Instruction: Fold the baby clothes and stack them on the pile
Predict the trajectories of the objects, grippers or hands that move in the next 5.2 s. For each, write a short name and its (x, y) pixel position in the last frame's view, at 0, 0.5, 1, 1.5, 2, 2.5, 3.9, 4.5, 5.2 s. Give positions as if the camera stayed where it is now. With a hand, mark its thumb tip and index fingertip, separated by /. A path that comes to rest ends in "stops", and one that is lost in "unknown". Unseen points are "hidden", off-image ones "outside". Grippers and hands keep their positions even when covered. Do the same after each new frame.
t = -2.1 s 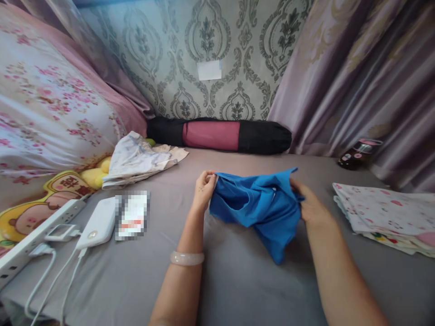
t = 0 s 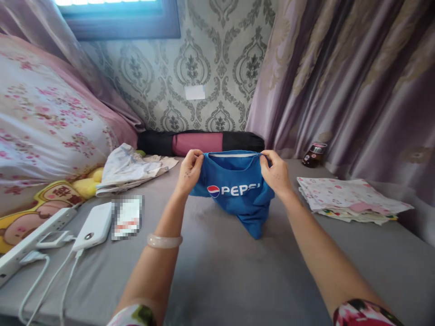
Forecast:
blue Pepsi T-shirt: (237, 188) (237, 185) (232, 160) (223, 141) (230, 149) (235, 152) (232, 221) (231, 208) (231, 213)
left hand: (204, 156)/(204, 158) (197, 154)/(194, 153) unknown
right hand: (262, 157)/(258, 155) (269, 156)/(265, 157) (275, 109)/(271, 112) (271, 102)/(269, 105) (273, 107)/(270, 111) (281, 105)/(275, 102) (256, 166)/(255, 169) (250, 166)/(249, 168) (241, 169)/(242, 171)

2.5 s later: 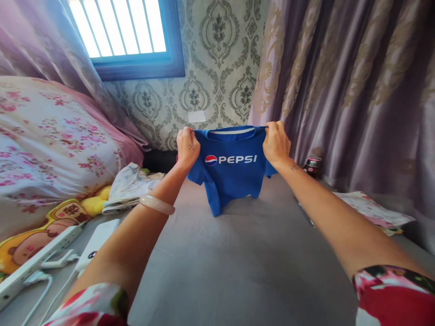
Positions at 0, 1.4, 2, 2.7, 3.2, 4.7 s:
blue Pepsi T-shirt: (231, 169) (232, 238) (232, 225) (232, 231) (229, 229) (229, 229)
left hand: (192, 133)/(197, 134) (202, 182)/(204, 182) (206, 182)/(208, 181) (216, 185)/(212, 187) (199, 186)/(198, 189) (193, 190)/(191, 192)
right hand: (268, 129)/(264, 126) (254, 182)/(253, 184) (249, 182)/(248, 183) (240, 184)/(242, 186) unknown

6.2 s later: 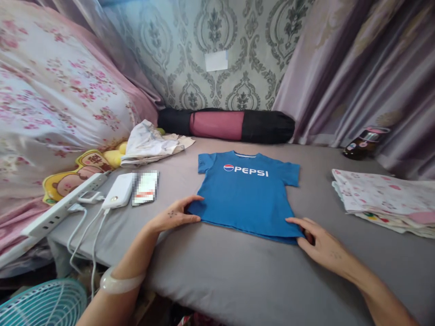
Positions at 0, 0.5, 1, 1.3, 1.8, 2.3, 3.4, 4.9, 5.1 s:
right hand: (298, 236)/(284, 221) (298, 230)/(288, 227) (308, 241)/(293, 230) (308, 244)/(297, 239) (306, 244)/(308, 254) (247, 202)/(246, 188) (255, 189)/(255, 180) (225, 161)/(228, 156) (224, 157)/(228, 153)

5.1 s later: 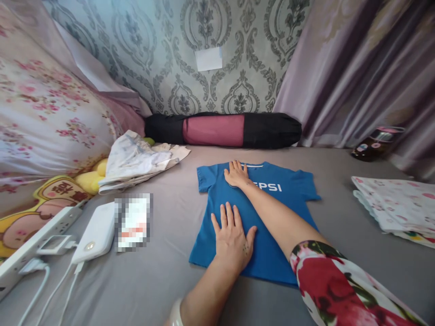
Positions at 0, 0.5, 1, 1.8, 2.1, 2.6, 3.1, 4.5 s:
blue Pepsi T-shirt: (257, 215) (257, 215) (257, 215) (257, 215) (257, 219) (259, 220) (260, 217) (247, 216)
left hand: (254, 226)/(235, 206) (253, 225)/(236, 207) (249, 225)/(237, 208) (298, 212)/(298, 211) (329, 200)/(316, 192) (310, 185)/(310, 184) (282, 172)/(281, 172) (266, 176)/(265, 170)
right hand: (226, 169)/(230, 163) (227, 167)/(231, 160) (265, 230)/(258, 209) (325, 239)/(315, 229) (322, 253)/(325, 264) (328, 274)/(324, 268) (329, 276)/(313, 251) (289, 211)/(283, 196)

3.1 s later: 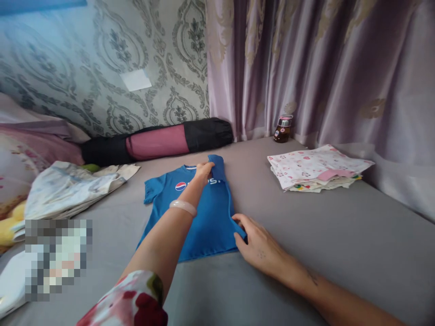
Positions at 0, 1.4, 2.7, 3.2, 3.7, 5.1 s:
left hand: (216, 165)/(214, 165) (208, 172)/(207, 167) (212, 177)/(219, 175) (207, 174)/(209, 168) (199, 170)/(203, 168) (178, 219)/(166, 209)
right hand: (239, 234)/(231, 220) (219, 195)/(218, 184) (218, 166)/(219, 164) (217, 162)/(215, 159) (206, 170)/(213, 164) (201, 171)/(207, 165)

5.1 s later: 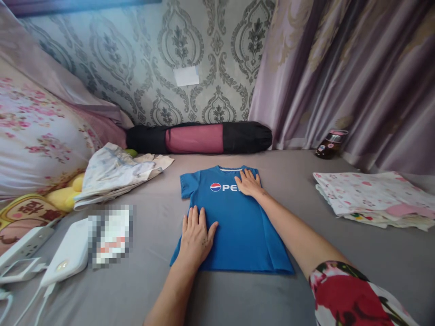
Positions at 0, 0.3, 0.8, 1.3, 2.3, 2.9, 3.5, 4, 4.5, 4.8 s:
left hand: (215, 223)/(202, 209) (214, 223)/(201, 210) (208, 220)/(201, 209) (189, 223)/(186, 222) (205, 225)/(207, 222) (209, 219)/(211, 221) (228, 235)/(215, 212) (219, 221)/(214, 212) (204, 216)/(205, 213) (202, 214)/(203, 213)
right hand: (237, 176)/(241, 171) (240, 174)/(245, 170) (233, 175)/(235, 168) (179, 190)/(183, 183) (217, 177)/(213, 167) (228, 181)/(228, 176) (202, 178)/(205, 171) (215, 165)/(214, 162) (232, 179)/(233, 176) (228, 173)/(227, 171)

